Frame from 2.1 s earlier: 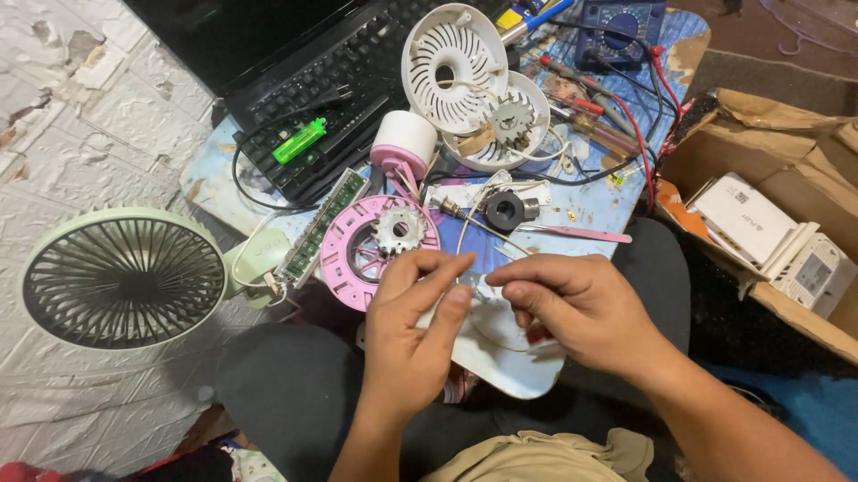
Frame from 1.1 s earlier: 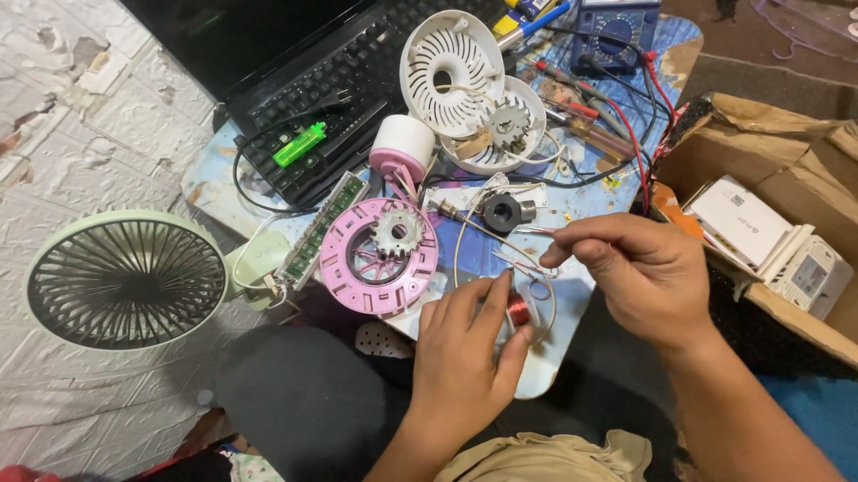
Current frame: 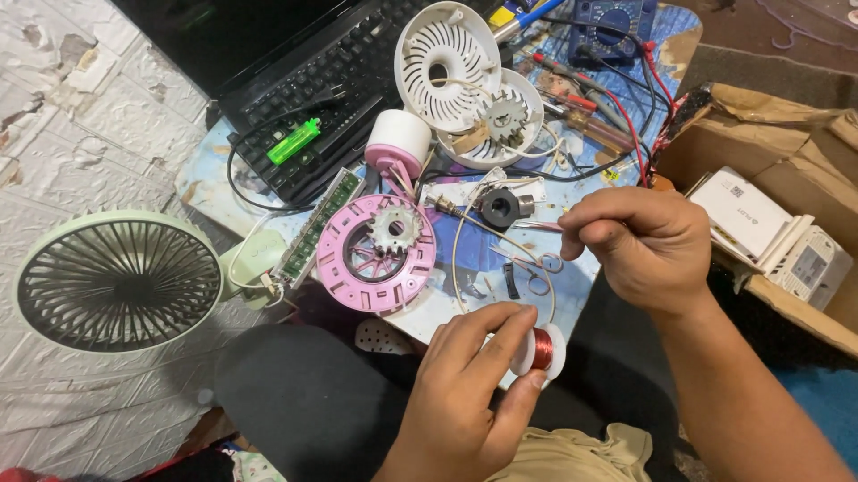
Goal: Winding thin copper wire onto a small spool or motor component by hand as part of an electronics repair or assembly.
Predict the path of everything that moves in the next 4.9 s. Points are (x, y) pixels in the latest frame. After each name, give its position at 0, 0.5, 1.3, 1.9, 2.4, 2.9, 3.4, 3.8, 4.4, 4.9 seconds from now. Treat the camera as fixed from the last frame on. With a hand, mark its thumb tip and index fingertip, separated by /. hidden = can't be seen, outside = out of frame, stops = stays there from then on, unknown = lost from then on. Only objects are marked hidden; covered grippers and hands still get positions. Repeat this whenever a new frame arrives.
small white spool of copper wire: (542, 349) (551, 353) (548, 351) (519, 320) (513, 326) (515, 332) (512, 326) (513, 330) stops
left hand: (536, 371)/(532, 314) (542, 376)/(539, 316) (523, 366)/(541, 315) (512, 341)/(509, 302) (527, 352)/(498, 301) (525, 360)/(498, 303) (515, 347)/(496, 294) (518, 356)/(499, 298) (519, 360)/(503, 305) (525, 360)/(503, 300)
right hand: (588, 232)/(567, 224) (592, 244)/(569, 229) (585, 226)/(558, 228) (569, 256)/(549, 248) (571, 268)/(554, 243) (584, 285)/(563, 238) (603, 265)/(593, 251) (604, 263)/(594, 252) (648, 301)/(591, 241) (577, 334)/(570, 300)

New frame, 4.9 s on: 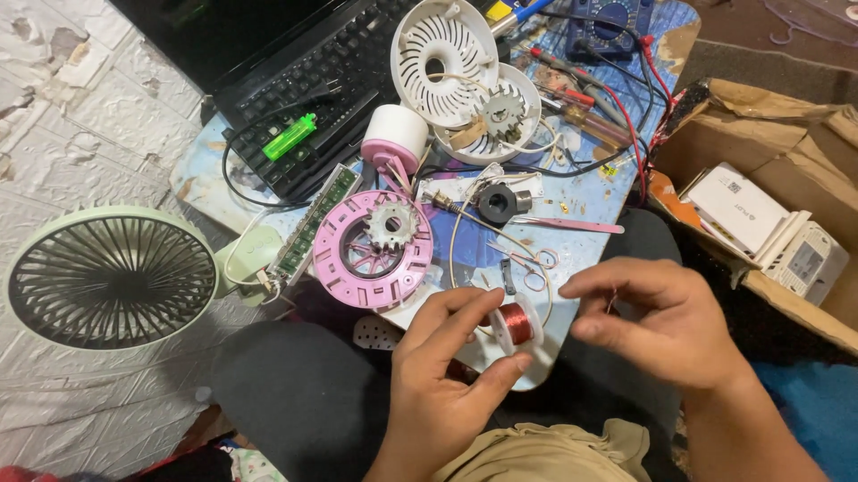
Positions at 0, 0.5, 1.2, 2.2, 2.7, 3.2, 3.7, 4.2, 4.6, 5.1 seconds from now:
small white spool of copper wire: (516, 324) (517, 335) (521, 333) (516, 338) (485, 320) (465, 309) (470, 306) (464, 306) (467, 308) (476, 307)
left hand: (522, 354)/(501, 294) (534, 360)/(509, 299) (532, 363)/(509, 300) (512, 358)/(515, 323) (495, 352)/(470, 303) (481, 342)/(452, 285) (485, 335)/(456, 286) (470, 329)/(457, 286) (472, 331)/(458, 287) (481, 332)/(465, 277)
right hand: (575, 328)/(567, 294) (540, 356)/(524, 324) (552, 354)/(544, 323) (571, 290)/(566, 294) (559, 274)/(554, 281) (557, 294)/(546, 297) (585, 288)/(573, 281) (652, 247)/(632, 241) (698, 239)/(673, 238) (649, 246)/(628, 240)

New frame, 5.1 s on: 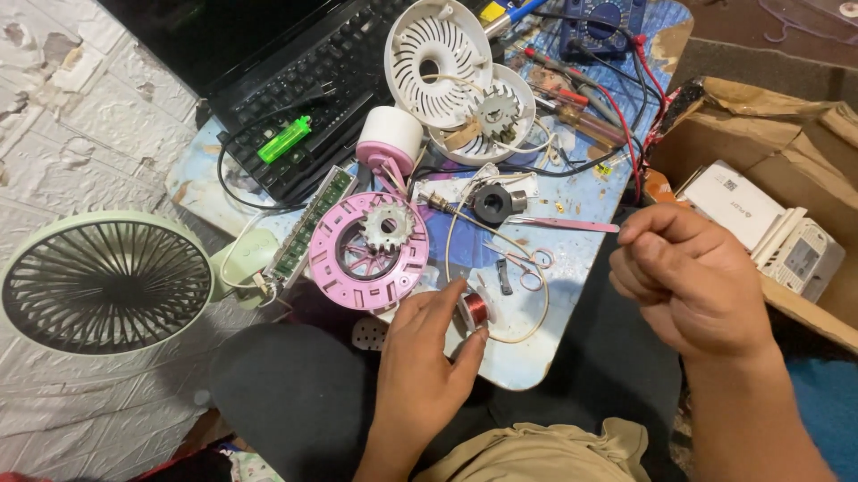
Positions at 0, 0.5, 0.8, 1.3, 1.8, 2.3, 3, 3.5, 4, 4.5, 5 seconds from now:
left hand: (480, 332)/(463, 278) (530, 296)/(506, 244) (533, 261)/(543, 252) (504, 279)/(547, 260) (523, 255)/(534, 251) (461, 267)/(470, 221) (476, 327)/(459, 276) (474, 320)/(467, 283) (466, 320)/(472, 285) (466, 327)/(482, 297) (479, 328)/(479, 296)
right hand: (646, 245)/(625, 239) (626, 253)/(604, 248) (636, 243)/(617, 240) (614, 212)/(602, 218) (622, 223)/(610, 223) (567, 254)/(558, 260) (546, 276)/(536, 277) (530, 288)/(518, 275) (527, 324)/(520, 270) (544, 291)/(540, 280) (557, 287)/(551, 274)

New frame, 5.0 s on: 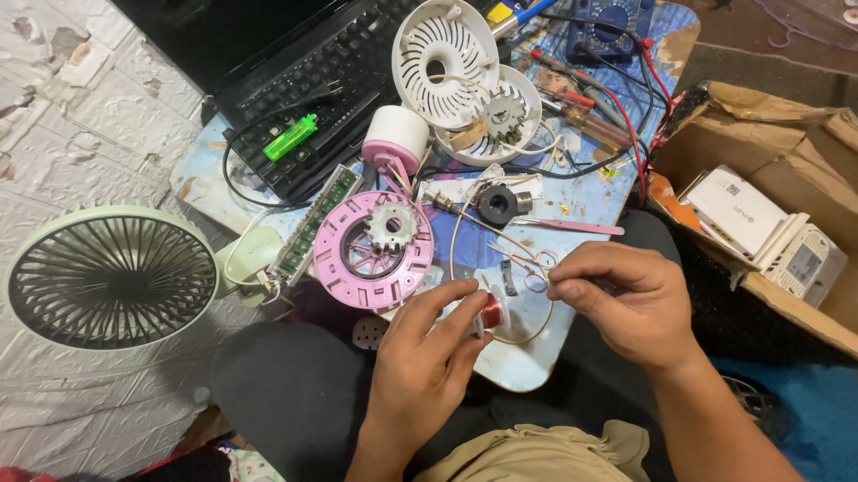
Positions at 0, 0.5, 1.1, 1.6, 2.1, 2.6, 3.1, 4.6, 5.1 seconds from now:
left hand: (482, 328)/(484, 296) (489, 338)/(471, 290) (499, 347)/(483, 300) (493, 346)/(469, 292) (496, 344)/(479, 290) (498, 344)/(502, 297) (489, 338)/(487, 290) (496, 346)/(495, 292) (492, 337)/(475, 282)
right hand: (561, 288)/(555, 275) (554, 278)/(550, 273) (535, 301)/(519, 278) (527, 305)/(511, 297) (522, 316)/(503, 313) (528, 340)/(519, 343) (538, 325)/(531, 302) (517, 371)/(497, 325) (519, 379)/(506, 297)

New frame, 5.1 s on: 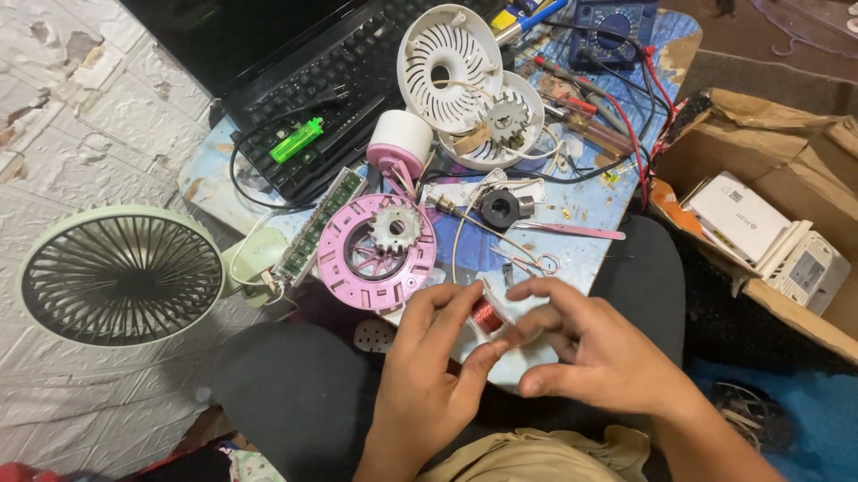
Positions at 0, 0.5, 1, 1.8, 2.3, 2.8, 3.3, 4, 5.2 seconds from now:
small white spool of copper wire: (487, 316) (458, 299) (447, 315) (447, 329) (446, 329) hidden hidden hidden hidden
left hand: (494, 340)/(478, 285) (469, 324)/(442, 271) (462, 333)/(434, 287) (462, 344)/(441, 307) (460, 341)/(448, 296) (501, 334)/(495, 302) (477, 315)/(501, 307) (479, 298)/(482, 296) (501, 295)/(509, 295)
right hand: (520, 382)/(508, 301) (552, 366)/(531, 369) (580, 310)/(561, 318) (534, 344)/(524, 311) (510, 330)/(502, 326) (514, 328)/(510, 332) (539, 308)/(528, 315) (546, 287)/(534, 267) (514, 304)/(508, 299)

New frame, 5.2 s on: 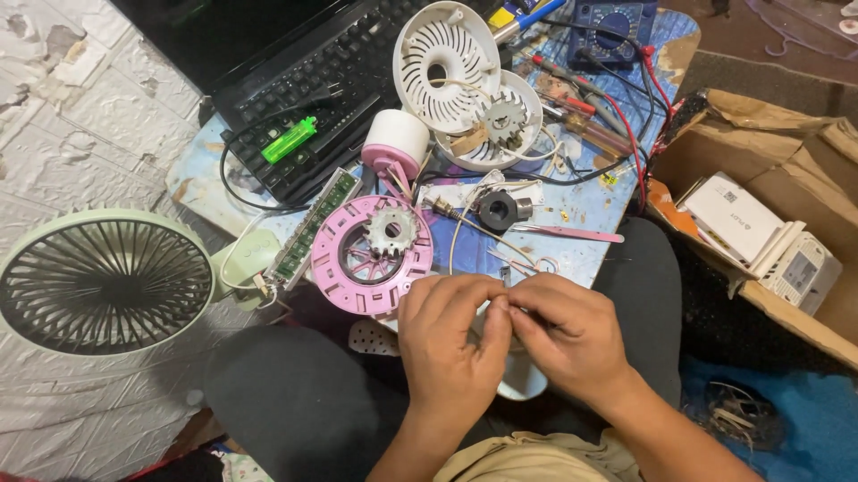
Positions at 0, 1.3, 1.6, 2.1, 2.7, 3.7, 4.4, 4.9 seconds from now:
left hand: (498, 300)/(506, 299) (508, 312)/(509, 302) (495, 312)/(496, 308) (477, 289)/(482, 292) (481, 279)/(488, 281) (479, 282)/(487, 280) (486, 285)/(494, 283) (477, 282)/(483, 282)
right hand: (512, 308)/(505, 302) (528, 303)/(522, 309) (524, 288)/(521, 294) (505, 264)/(496, 259) (508, 280)/(501, 265) (497, 294)/(504, 275) (503, 291)/(509, 272) (499, 305)/(509, 278)

